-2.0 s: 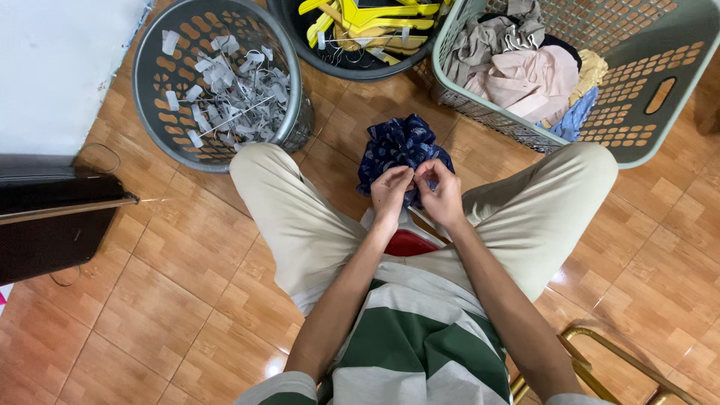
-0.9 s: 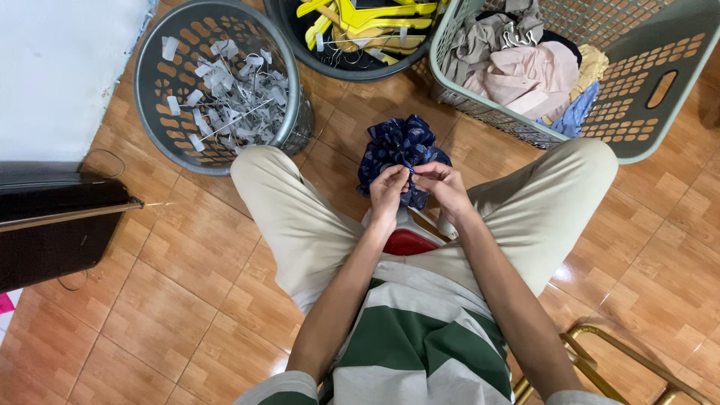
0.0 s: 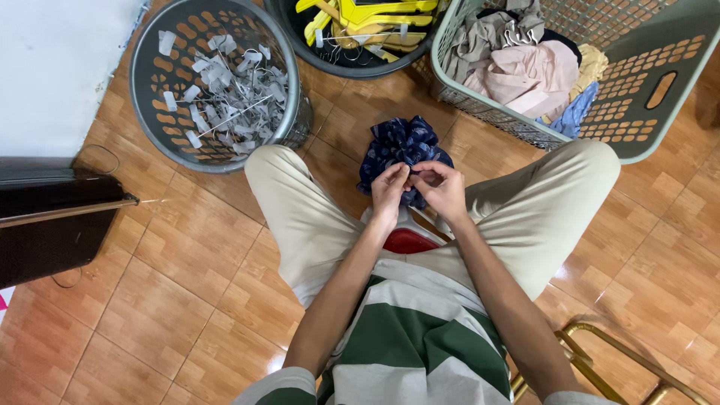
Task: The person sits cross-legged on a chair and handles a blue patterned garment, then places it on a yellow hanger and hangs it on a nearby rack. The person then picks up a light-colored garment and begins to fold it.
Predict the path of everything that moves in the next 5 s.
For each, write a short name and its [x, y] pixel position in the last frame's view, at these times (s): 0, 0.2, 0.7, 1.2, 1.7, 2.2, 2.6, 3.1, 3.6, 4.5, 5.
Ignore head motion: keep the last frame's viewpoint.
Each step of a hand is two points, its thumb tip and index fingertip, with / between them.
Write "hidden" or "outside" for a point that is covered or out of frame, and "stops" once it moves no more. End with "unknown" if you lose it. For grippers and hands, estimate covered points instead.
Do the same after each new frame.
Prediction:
navy blue patterned garment: [404, 153] [401, 154] [405, 155] [404, 154] [404, 154] [404, 155] [407, 154] [413, 156] [412, 155] [425, 161] [412, 173]
left hand: [406, 167]/[411, 165] [408, 167]/[412, 167] [413, 170]/[417, 164] [410, 170]/[411, 166] [410, 170]/[414, 166] [412, 172]/[418, 171] [408, 168]/[413, 167] [422, 173]/[428, 175] [410, 163]/[414, 162] [416, 183]/[414, 174] [405, 162]/[397, 154]
right hand: [414, 178]/[415, 170] [413, 178]/[414, 171] [420, 175]/[420, 170] [419, 174]/[418, 164] [421, 172]/[418, 167] [422, 169]/[421, 167] [417, 171]/[421, 167] [430, 172]/[429, 172] [420, 185]/[424, 179] [445, 155]/[452, 164] [439, 166]/[440, 157]

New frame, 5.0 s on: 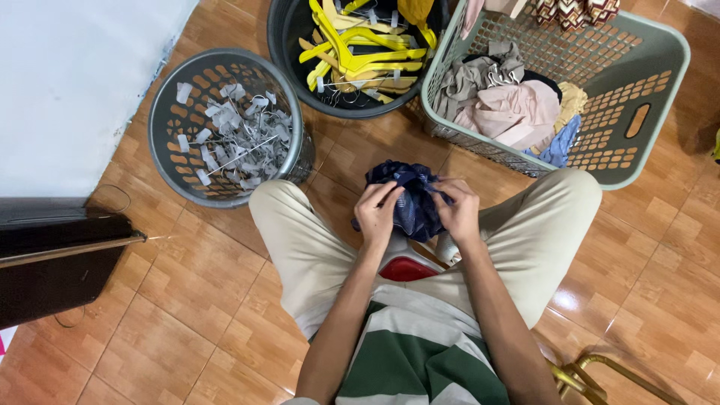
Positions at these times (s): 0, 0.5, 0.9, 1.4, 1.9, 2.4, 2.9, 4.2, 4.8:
navy blue patterned garment: [407, 199] [415, 201] [417, 193] [385, 187] [388, 187] [398, 187] stops
left hand: [400, 189]/[393, 182] [401, 188]/[399, 181] [398, 177]/[397, 166] [400, 202]/[399, 199] [404, 201]/[403, 198] [407, 200]/[408, 197] stops
right hand: [433, 192]/[433, 184] [433, 223]/[434, 220] [426, 194]/[424, 173] [412, 204]/[409, 195] [420, 200]/[420, 191] [425, 197]/[426, 199] [422, 196]/[421, 196] [421, 201]/[418, 197] [418, 201]/[417, 200]

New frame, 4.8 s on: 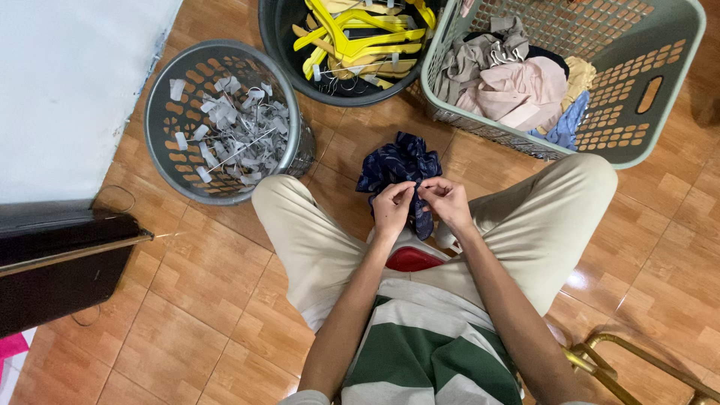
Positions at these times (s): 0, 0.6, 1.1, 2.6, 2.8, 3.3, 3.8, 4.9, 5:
right hand: [420, 189]/[419, 187] [416, 192]/[420, 190] [416, 191]/[417, 186] [434, 177]/[430, 179] [438, 175]/[435, 176] [445, 172]/[439, 171] [436, 180]/[433, 172] [424, 188]/[424, 179] [425, 185]/[427, 180]

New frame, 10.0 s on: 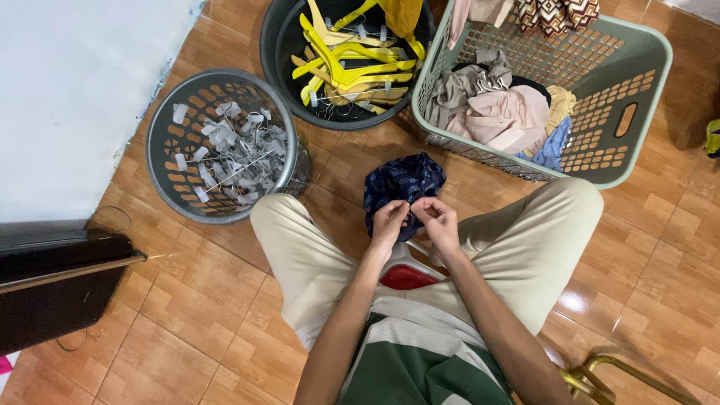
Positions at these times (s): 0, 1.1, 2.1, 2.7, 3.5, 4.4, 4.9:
navy blue patterned garment: [404, 189] [407, 191] [408, 189] [407, 188] [406, 192] [392, 203] [403, 194]
left hand: [407, 206]/[411, 206] [409, 216]/[405, 206] [402, 203]/[409, 204] [416, 210]/[412, 202] [417, 211]/[412, 208] [418, 211]/[416, 229] [399, 177]/[395, 161]
right hand: [416, 207]/[414, 205] [428, 200]/[425, 200] [414, 213]/[413, 204] [433, 208]/[424, 200] [430, 204]/[426, 197] [421, 195]/[419, 189] [437, 184]/[423, 181]

